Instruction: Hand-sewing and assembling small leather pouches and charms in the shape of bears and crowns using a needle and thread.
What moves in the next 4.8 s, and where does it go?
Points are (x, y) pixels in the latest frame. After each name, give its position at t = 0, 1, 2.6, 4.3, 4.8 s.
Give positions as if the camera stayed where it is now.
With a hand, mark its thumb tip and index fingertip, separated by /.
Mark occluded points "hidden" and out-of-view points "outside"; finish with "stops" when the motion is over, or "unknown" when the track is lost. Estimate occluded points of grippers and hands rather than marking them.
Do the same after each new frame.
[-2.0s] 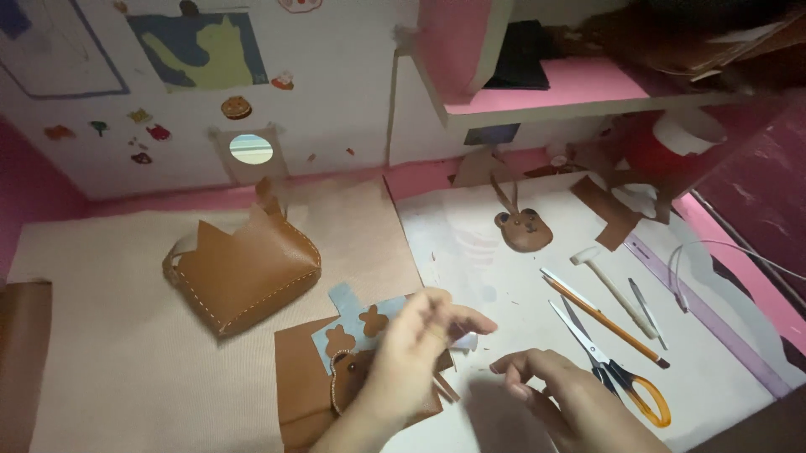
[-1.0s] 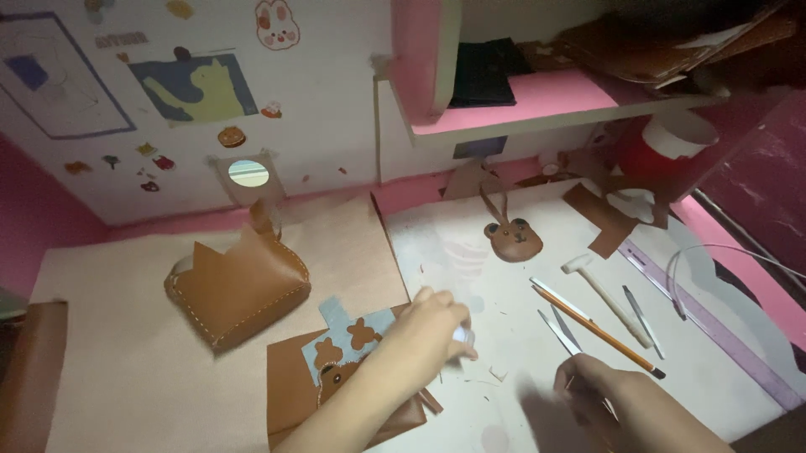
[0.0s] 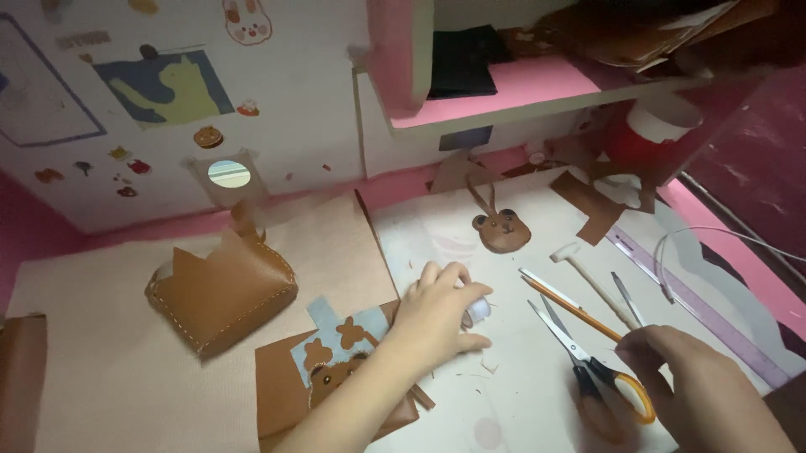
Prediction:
small white thread spool: (477, 310) (485, 295) hidden (415, 280) (413, 282)
orange-handled scissors: (584, 361) (584, 361) (584, 361) (639, 383) (575, 365)
sewing needle: hidden (667, 312) hidden (666, 352) (666, 352)
left hand: (488, 349)/(490, 295) (499, 344)/(504, 274) (439, 316)/(447, 256) (418, 302)/(422, 272) (418, 303)/(421, 277)
right hand: (630, 364)/(624, 363) (700, 310)/(697, 308) (763, 316)/(754, 306) (664, 447)/(674, 407) unknown

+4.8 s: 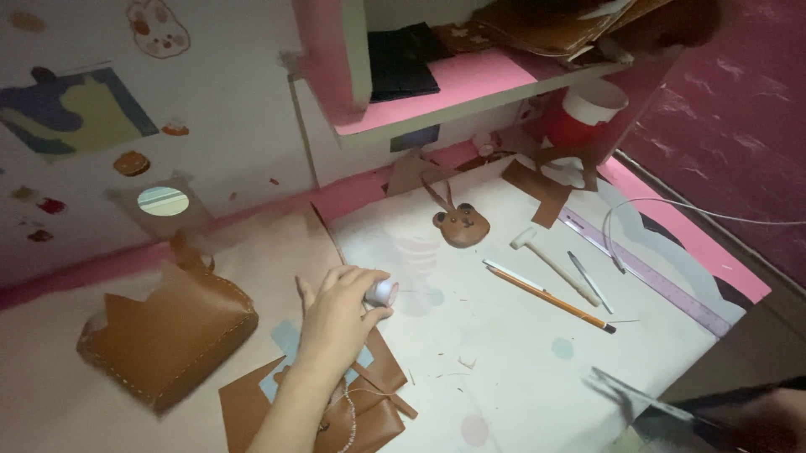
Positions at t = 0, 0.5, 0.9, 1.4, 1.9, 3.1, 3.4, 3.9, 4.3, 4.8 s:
small white thread spool: (382, 293) (388, 288) (397, 288) (434, 327) (571, 232) (566, 227) stops
orange-handled scissors: (552, 355) (495, 347) (447, 341) (450, 367) (447, 362) (456, 350) (573, 349) (591, 259) (577, 263) (577, 263)
left hand: (390, 313)/(390, 287) (394, 302)/(390, 280) (385, 302)/(399, 278) (454, 353)/(441, 312) (446, 357)/(432, 317) (432, 403)/(421, 387) (425, 387)/(415, 393) (376, 344)/(382, 362) (297, 322)/(329, 356) (279, 317)/(311, 353)

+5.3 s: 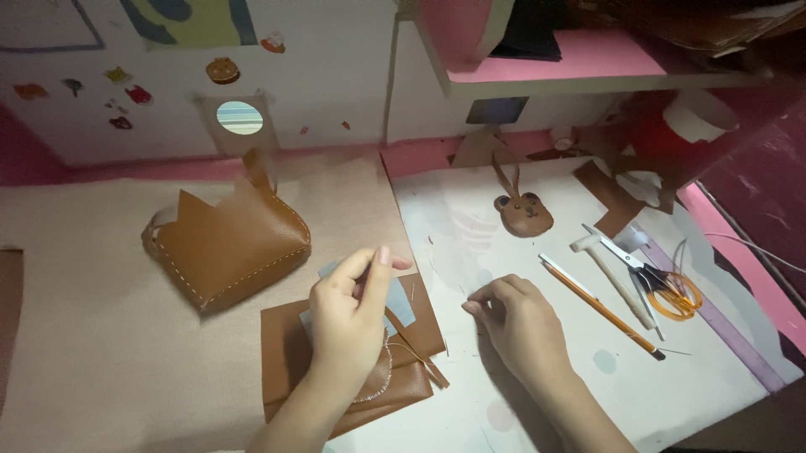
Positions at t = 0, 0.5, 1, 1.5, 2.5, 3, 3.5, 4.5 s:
length of white thread: hidden hidden (501, 338) (506, 346) (448, 292) (397, 255) (391, 249) (475, 311)
left hand: (383, 253)/(410, 273) (407, 269)/(431, 286) (496, 350)/(501, 334) (499, 345)/(498, 347) (443, 294)/(443, 299) (392, 258)/(394, 265) (385, 254)/(385, 260) (471, 313)/(478, 305)
right hand: (471, 305)/(475, 305) (499, 303)/(492, 314) (513, 343)/(514, 341) (527, 353)/(516, 331) (473, 336)/(469, 341) (389, 363)/(382, 364) (376, 347)/(377, 352) (470, 324)/(460, 331)

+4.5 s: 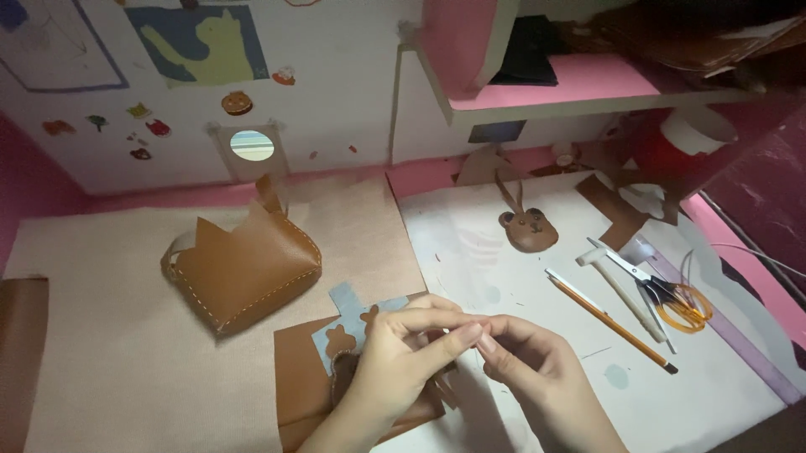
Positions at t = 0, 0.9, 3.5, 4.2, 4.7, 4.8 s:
length of white thread: (482, 327) (491, 357) hidden (535, 377) (518, 379) (515, 381)
left hand: (479, 329)/(486, 321) (494, 364)/(491, 366) (342, 360)/(349, 323) (534, 385)/(534, 388) (518, 383)/(517, 390) (513, 387)/(513, 392)
right hand: (479, 340)/(469, 347) (497, 354)/(493, 364) (553, 413)/(549, 420) (554, 365)/(538, 371) (549, 365)/(519, 362) (543, 367)/(517, 367)

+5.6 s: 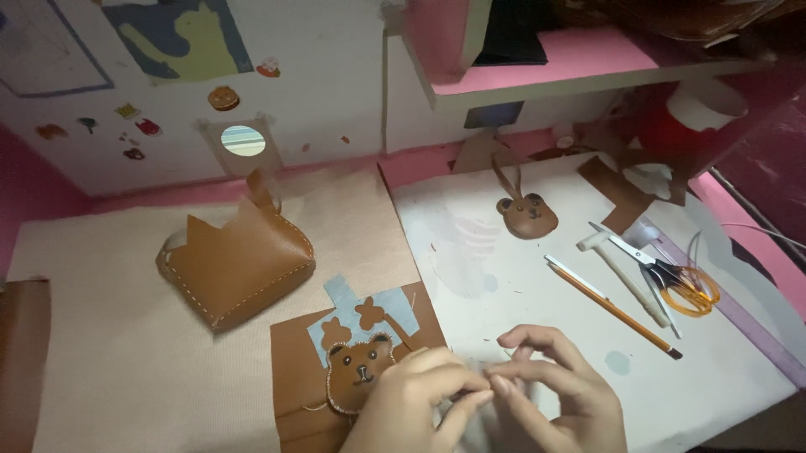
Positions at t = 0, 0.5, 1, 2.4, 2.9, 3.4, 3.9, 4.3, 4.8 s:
orange-handled scissors: (660, 269) (660, 269) (660, 269) (660, 269) (666, 271) (691, 274) (560, 375) (525, 395) (522, 393)
length of white thread: (489, 384) (479, 395) (485, 394) (525, 395) (507, 319) (487, 309) (498, 319) (512, 338) (520, 346)
left hand: (487, 392)/(491, 393) (474, 390)/(467, 405) (473, 386)/(474, 399) unknown
right hand: (499, 381)/(489, 380) (484, 404)/(497, 412) (489, 407)/(499, 407) (552, 313)/(536, 326) (678, 292)/(685, 282) (713, 300)/(720, 289) (564, 400)/(539, 385) (496, 431)/(504, 447) (494, 434)/(518, 445)

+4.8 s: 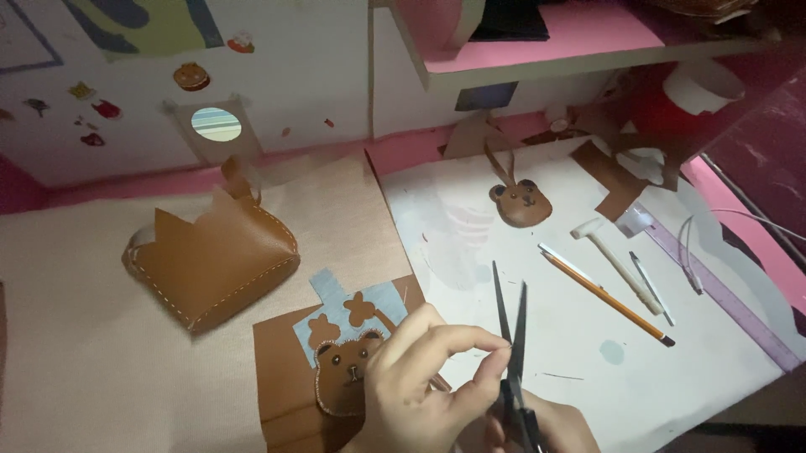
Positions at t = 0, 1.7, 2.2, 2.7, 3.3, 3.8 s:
orange-handled scissors: (511, 390) (638, 286) stops
leather bear pouch with white stitching: (345, 375) (345, 375) (354, 386) (314, 390) (359, 367) (397, 348)
thin brown leather strap: (385, 321) (385, 321) (385, 321) (366, 364) (418, 366) (486, 301)
length of white thread: (511, 347) (562, 389) hidden hidden hidden hidden
right hand: (482, 429)/(506, 439) (663, 237)/(669, 278) (522, 308)/(534, 327) (406, 364)/(422, 355) (520, 356)/(594, 382) (546, 306)/(603, 320)

